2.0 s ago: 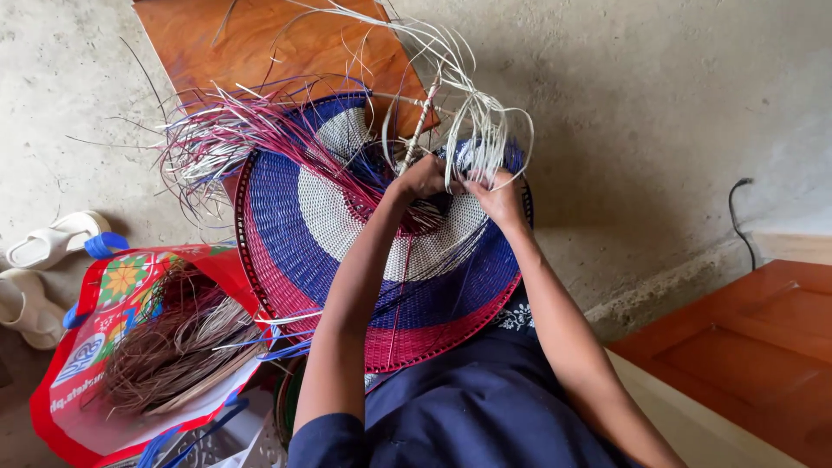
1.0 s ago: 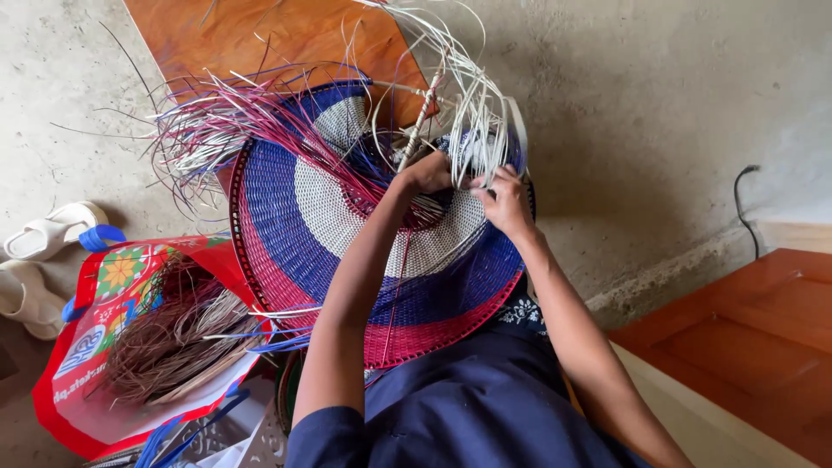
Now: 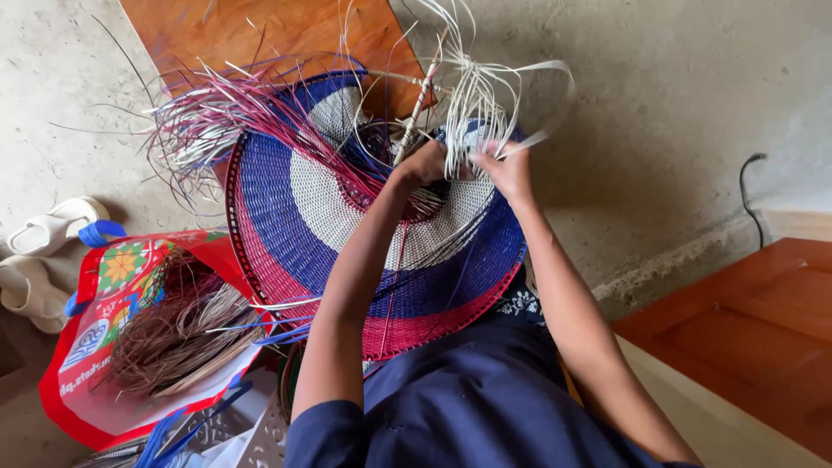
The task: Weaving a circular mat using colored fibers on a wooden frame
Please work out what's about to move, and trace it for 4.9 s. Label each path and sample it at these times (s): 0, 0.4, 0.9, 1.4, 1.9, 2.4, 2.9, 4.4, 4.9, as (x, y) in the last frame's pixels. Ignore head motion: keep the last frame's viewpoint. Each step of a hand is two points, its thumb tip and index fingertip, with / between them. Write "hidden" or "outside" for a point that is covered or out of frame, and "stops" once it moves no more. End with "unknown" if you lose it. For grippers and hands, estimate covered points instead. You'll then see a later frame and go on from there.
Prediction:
left hand: (470, 178)/(452, 179) (462, 183)/(462, 175) (469, 178)/(451, 183) (462, 178)/(453, 177) (465, 170)/(461, 161) (461, 172)/(456, 168) (456, 175)/(447, 174) (466, 161)/(459, 159) (465, 165)/(453, 164)
right hand: (467, 162)/(475, 155) (472, 170)/(474, 167) (475, 178)/(478, 175) (470, 180)/(475, 178) (469, 154)/(474, 148) (461, 172)/(466, 173) (467, 150)/(472, 148) (478, 166)/(482, 166) (478, 153)/(481, 148)

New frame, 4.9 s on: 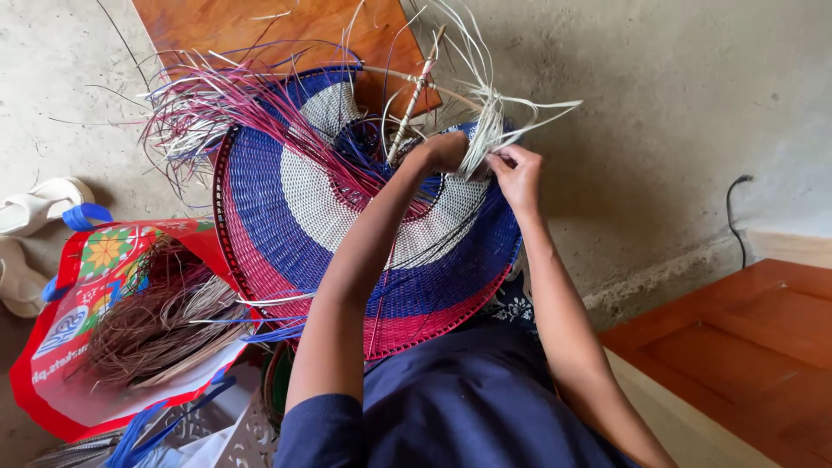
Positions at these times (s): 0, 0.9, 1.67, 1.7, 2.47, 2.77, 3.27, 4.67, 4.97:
bundle of white fibers: (486, 127) (488, 131) (488, 131) (488, 132) (543, 92) (541, 120) (491, 125) (264, 311) (271, 296)
left hand: (471, 171)/(459, 168) (472, 170)/(465, 167) (472, 167)/(466, 166) (473, 168)/(466, 166) (466, 161)/(456, 163) (473, 165)/(470, 152) (530, 115)/(498, 98) (137, 292)/(33, 350) (458, 171)/(459, 168)
right hand: (486, 159)/(488, 154) (488, 166)/(494, 167) (480, 181)/(483, 173) (481, 180)/(484, 170) (599, 23)/(584, 38) outside/(635, 18) (472, 132)/(471, 124) (421, 226)/(409, 214) (416, 235)/(407, 225)

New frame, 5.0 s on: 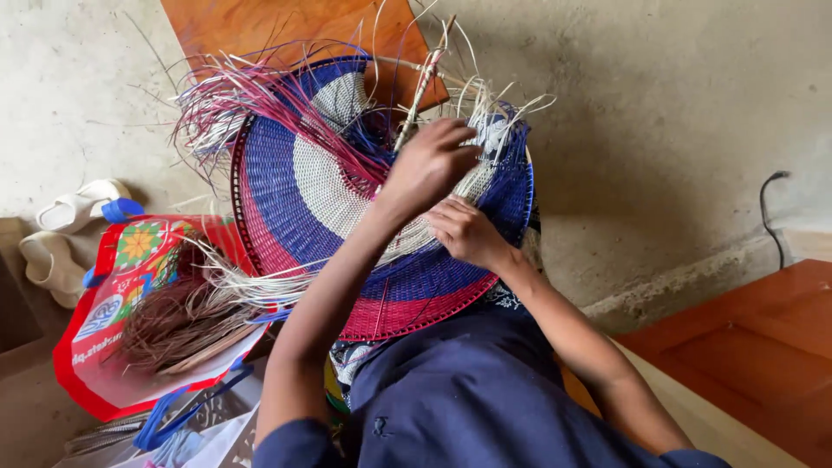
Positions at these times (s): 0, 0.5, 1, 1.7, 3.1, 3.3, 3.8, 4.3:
bundle of blue fibers: (397, 270) (397, 270) (423, 265) (598, 62) (506, 124) (501, 131) (512, 112) (506, 122)
left hand: (472, 161)/(473, 158) (494, 175)/(482, 171) (490, 181)/(491, 180) (481, 176)/(492, 177) (493, 179)/(496, 172) (491, 175)/(487, 173) (491, 182)/(491, 176) (489, 185)/(488, 181)
right hand: (431, 226)/(422, 216) (516, 193)/(522, 164) (504, 190)/(494, 175) outside (496, 169)/(501, 168) (490, 178)/(493, 174) (498, 155)/(501, 158) (498, 168)/(504, 169)

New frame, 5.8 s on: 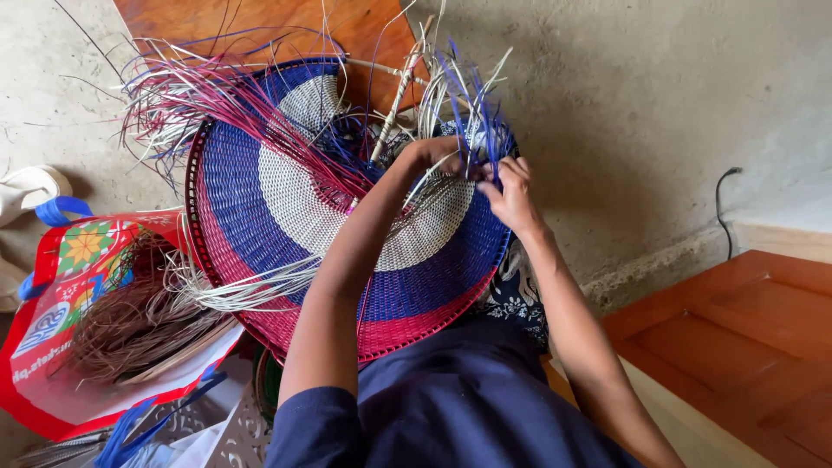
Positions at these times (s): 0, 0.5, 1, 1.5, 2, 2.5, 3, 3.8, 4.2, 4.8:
bundle of blue fibers: (482, 124) (490, 128) (498, 122) (499, 116) (491, 122) (492, 126) (488, 131) (489, 132) (497, 133) (490, 126)
left hand: (470, 178)/(476, 167) (473, 176)/(471, 172) (480, 171)/(477, 169) (488, 181)/(482, 176) (481, 181)/(482, 178) (485, 182)/(480, 183) (480, 179)/(479, 178) (465, 177)/(460, 178) (465, 173)/(468, 176) (476, 168)/(478, 172)
right hand: (476, 185)/(484, 175) (478, 181)/(486, 183) (485, 171)/(490, 168) (491, 161)/(497, 157) (490, 172)/(494, 167) (491, 179)/(493, 179) (490, 186)/(495, 179) (488, 177)/(497, 176) (493, 174)/(496, 170) (503, 162)/(505, 163)

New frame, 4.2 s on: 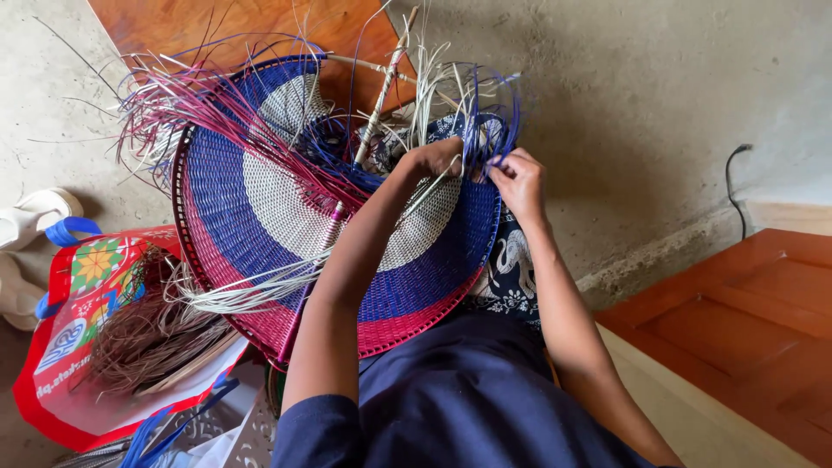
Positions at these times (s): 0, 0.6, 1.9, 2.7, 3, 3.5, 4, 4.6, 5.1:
left hand: (460, 168)/(463, 170) (470, 162)/(472, 166) (476, 175)/(473, 175) (466, 159)/(463, 163) (459, 161)/(464, 163) (465, 166)/(467, 167) (482, 172)/(467, 171) (474, 167)/(469, 167) (467, 169)/(462, 163)
right hand: (487, 167)/(489, 162) (496, 155)/(498, 156) (500, 152)/(505, 154) (488, 174)/(493, 171) (487, 171)/(494, 167) (491, 176)/(497, 174) (489, 161)/(492, 155) (490, 162)/(496, 154) (499, 167)/(502, 169)

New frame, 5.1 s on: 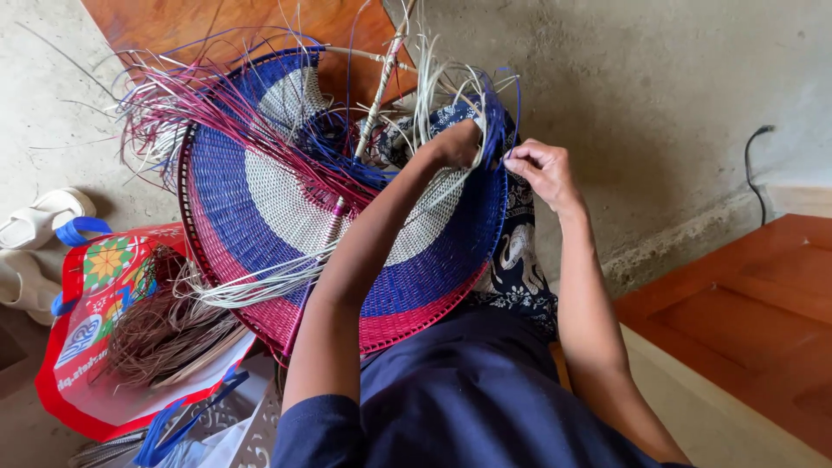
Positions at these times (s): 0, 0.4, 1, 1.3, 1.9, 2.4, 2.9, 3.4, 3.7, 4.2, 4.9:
circular woven mat on wooden frame: (343, 202) (346, 201) (345, 198) (344, 199) (346, 200) (342, 204) (339, 209) (342, 213) (333, 231) stops
bundle of blue fibers: (494, 120) (500, 120) (498, 115) (496, 116) (499, 118) (484, 114) (589, 121) (616, 205) (627, 236) (628, 284) (388, 294)
left hand: (473, 162)/(468, 155) (488, 164)/(482, 159) (480, 156)/(478, 154) (475, 155)/(475, 155) (482, 151)/(478, 149) (468, 149)/(461, 114) (469, 136)/(455, 111) (489, 141)/(470, 83) (528, 142)/(547, 145) (566, 228)/(610, 86) (369, 288)/(375, 290)
right hand: (505, 159)/(508, 161) (512, 143)/(509, 141) (510, 143)/(509, 141) (500, 151)/(508, 149) (515, 153)/(515, 153) (471, 155)/(499, 114) (743, 23)/outside (744, 121)/(830, 32) (810, 253)/(822, 225) (775, 299)/outside (472, 166)/(505, 36)

